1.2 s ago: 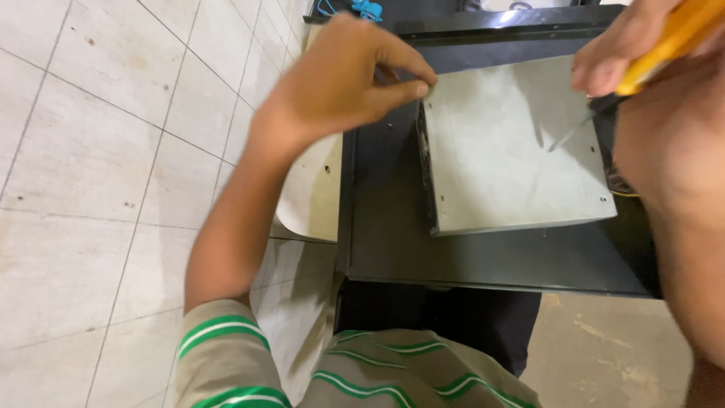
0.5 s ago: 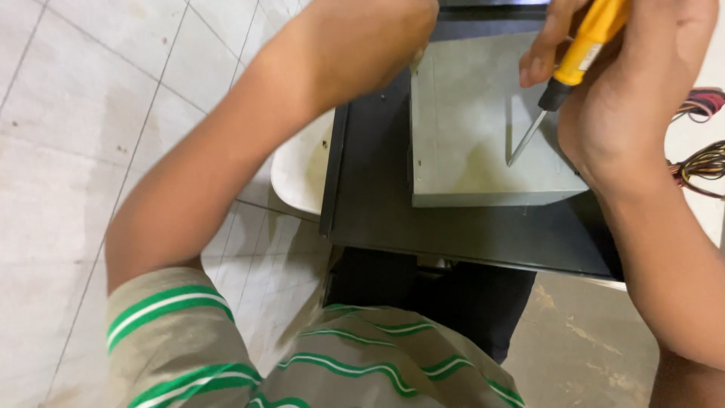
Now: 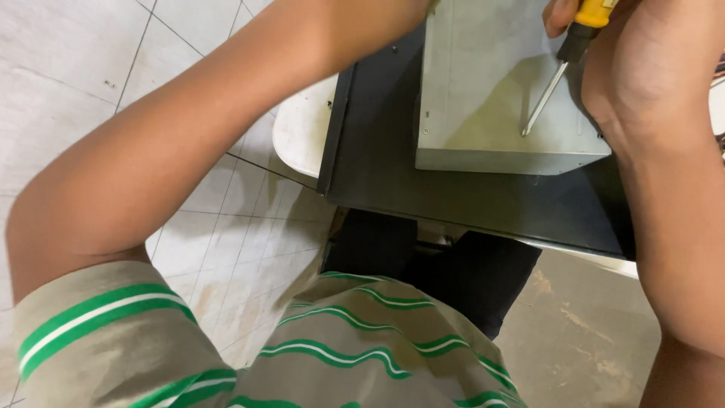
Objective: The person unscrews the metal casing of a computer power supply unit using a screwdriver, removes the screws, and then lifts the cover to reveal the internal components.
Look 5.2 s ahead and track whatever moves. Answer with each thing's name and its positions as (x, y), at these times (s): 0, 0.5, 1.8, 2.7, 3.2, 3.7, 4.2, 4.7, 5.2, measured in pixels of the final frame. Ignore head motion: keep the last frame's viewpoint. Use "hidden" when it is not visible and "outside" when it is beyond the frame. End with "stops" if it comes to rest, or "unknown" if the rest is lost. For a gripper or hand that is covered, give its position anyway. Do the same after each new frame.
yellow-handled screwdriver: (615, 50) (594, 45) (591, 192) (421, 302) (507, 286) (585, 296) (611, 289) (562, 316) (535, 309)

